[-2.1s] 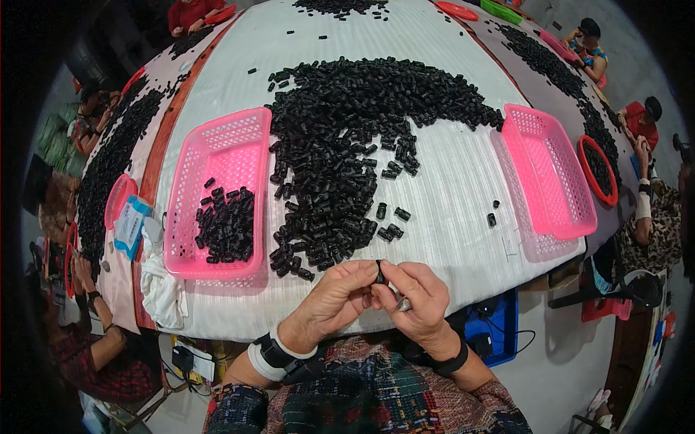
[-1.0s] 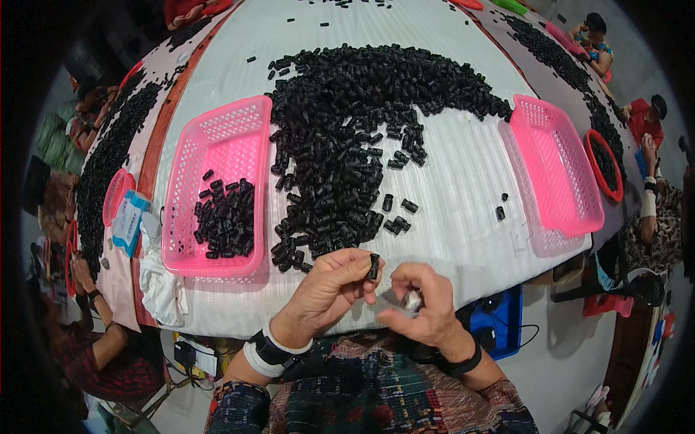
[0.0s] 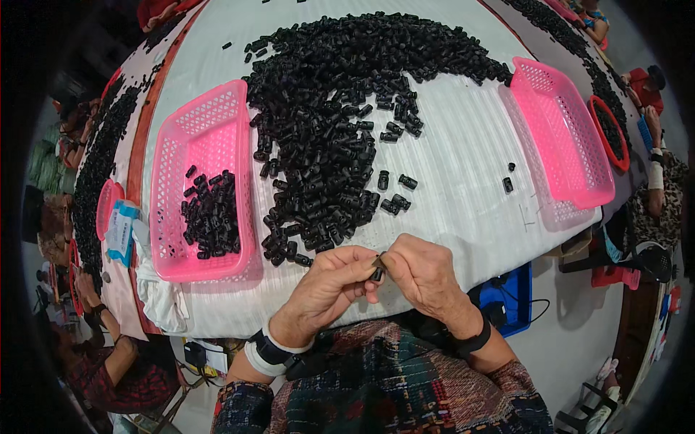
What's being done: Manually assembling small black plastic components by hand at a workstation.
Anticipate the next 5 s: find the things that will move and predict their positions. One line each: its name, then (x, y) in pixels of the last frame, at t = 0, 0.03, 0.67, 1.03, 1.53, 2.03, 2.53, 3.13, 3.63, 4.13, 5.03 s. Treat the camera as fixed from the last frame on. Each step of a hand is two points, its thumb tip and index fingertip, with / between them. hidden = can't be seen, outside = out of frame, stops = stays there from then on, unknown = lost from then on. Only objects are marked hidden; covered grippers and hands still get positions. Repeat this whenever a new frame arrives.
small black plastic component: (378, 272) (377, 272) (379, 257) (375, 260) (371, 259) (373, 261) (376, 259) (375, 259) (375, 272) (381, 276) (376, 263)
small metal blade with white wrapped handle: (381, 261) (380, 261) (390, 248) (380, 251) (376, 252) (377, 253) (381, 250) (376, 252) (398, 307) (400, 332) (390, 322)
right hand: (383, 256)/(392, 261) (382, 256)/(393, 262) (393, 246)/(394, 257) (385, 245)/(390, 254) (380, 247)/(392, 255) (379, 250)/(391, 259) (388, 245)/(388, 251) (382, 248)/(392, 255) (369, 287)/(382, 260) (377, 296)/(388, 293) (389, 284)/(383, 272)

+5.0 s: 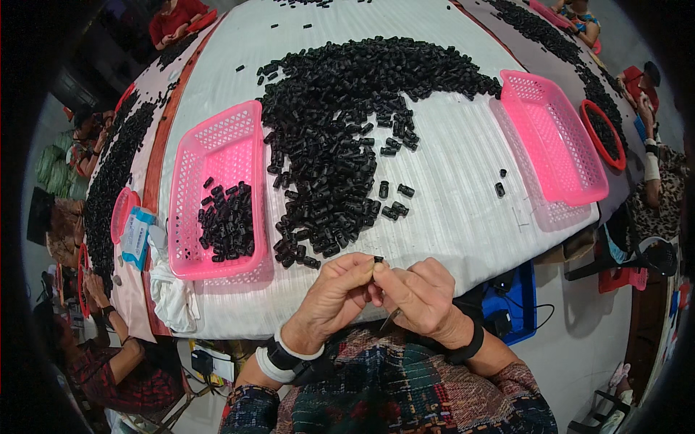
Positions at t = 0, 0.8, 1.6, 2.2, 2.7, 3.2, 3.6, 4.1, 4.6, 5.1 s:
small black plastic component: (378, 263) (379, 279) (378, 275) (379, 268) (377, 265) (376, 269) (377, 267) (382, 264) (373, 267) (379, 258)
small metal blade with white wrapped handle: (391, 317) (383, 267) (380, 266) (380, 265) (384, 258) (381, 261) (380, 259) (385, 256) (377, 259) (394, 266)
left hand: (367, 264)/(381, 266) (370, 267)/(381, 271) (371, 261)/(380, 268) (373, 255)/(382, 263) (368, 256)/(378, 263) (369, 260)/(379, 266) (372, 258)/(377, 265) (373, 257)/(382, 262) (367, 258)/(375, 262) (370, 251)/(378, 256)
right hand: (391, 284)/(383, 268) (389, 261)/(396, 267) (383, 260)/(394, 266) (384, 260)/(394, 266) (389, 251)/(390, 259) (383, 254)/(388, 261) (383, 254)/(389, 261) (390, 248)/(391, 258) (381, 253)/(389, 261) (400, 256)/(401, 253)

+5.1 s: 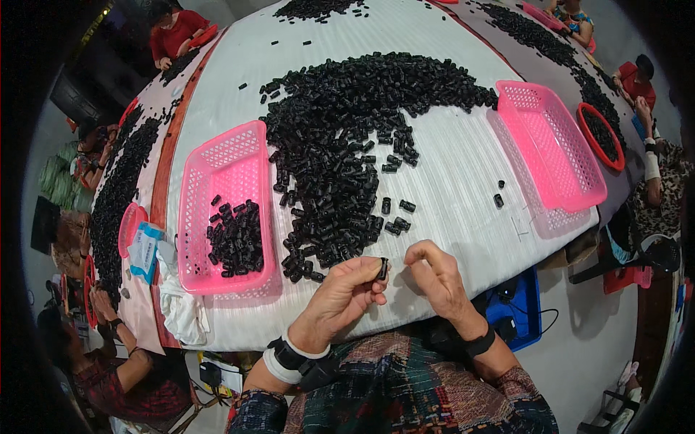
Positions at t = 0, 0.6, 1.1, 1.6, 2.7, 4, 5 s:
small black plastic component: (383, 269) (395, 291) (388, 295) (389, 263) (388, 261) (387, 279) (385, 279)
small metal blade with white wrapped handle: (398, 277) (424, 286) (423, 278) (432, 262) (417, 288) (391, 270) (388, 273)
left hand: (374, 263)/(383, 267) (383, 285)/(391, 288) (381, 283)/(385, 287) (377, 271)/(390, 253) (376, 257)/(392, 258) (379, 266)/(390, 274) (380, 264)/(391, 272)
right hand: (404, 267)/(405, 264) (390, 304)/(391, 289) (390, 287)/(391, 283) (400, 264)/(399, 262) (389, 272)/(396, 253) (396, 260)/(398, 271) (389, 265)/(401, 275)

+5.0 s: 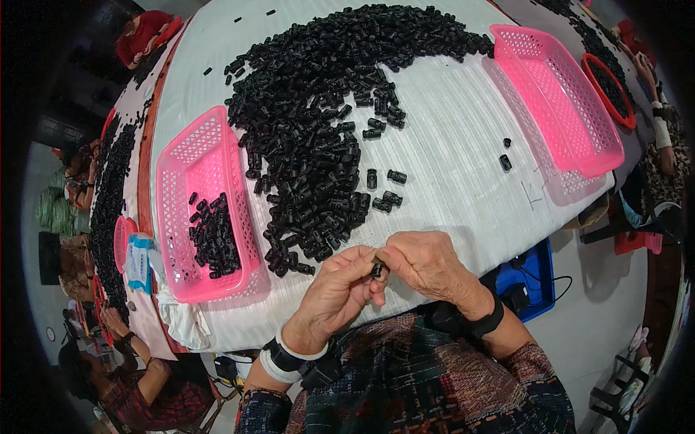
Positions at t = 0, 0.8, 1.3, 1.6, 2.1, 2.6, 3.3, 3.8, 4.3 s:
small black plastic component: (377, 269) (377, 260) (379, 255) (379, 252) (378, 259) (379, 246) (369, 264) (377, 260) (370, 259)
small metal blade with white wrapped handle: (380, 261) (382, 250) (386, 246) (392, 241) (382, 250) (388, 261) (397, 279) (405, 267) (399, 293)
left hand: (369, 252)/(383, 260) (368, 246)/(380, 253) (371, 241)/(382, 251) (370, 243)/(381, 252) (368, 245)/(380, 252) (368, 238)/(380, 242) (351, 248)/(363, 248) (365, 261)/(382, 257) (360, 258)/(377, 254)
right hand: (379, 253)/(395, 260) (385, 245)/(394, 251) (389, 241)/(398, 251) (397, 236)/(402, 251) (385, 243)/(398, 253) (398, 242)/(404, 244) (381, 271)/(380, 257) (375, 278)/(369, 245) (371, 275)/(375, 257)

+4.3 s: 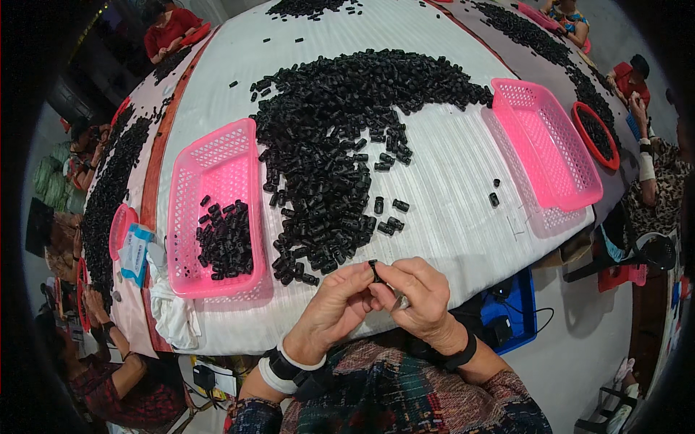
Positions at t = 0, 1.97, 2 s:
small black plastic component: (375, 271) (380, 288) (380, 288)
small metal blade with white wrapped handle: (400, 302) (383, 278) (384, 278)
left hand: (366, 270)/(380, 269) (371, 279)/(383, 282) (371, 280)/(383, 283)
right hand: (374, 285)/(382, 267) (390, 269)/(391, 278) (389, 270)/(391, 278)

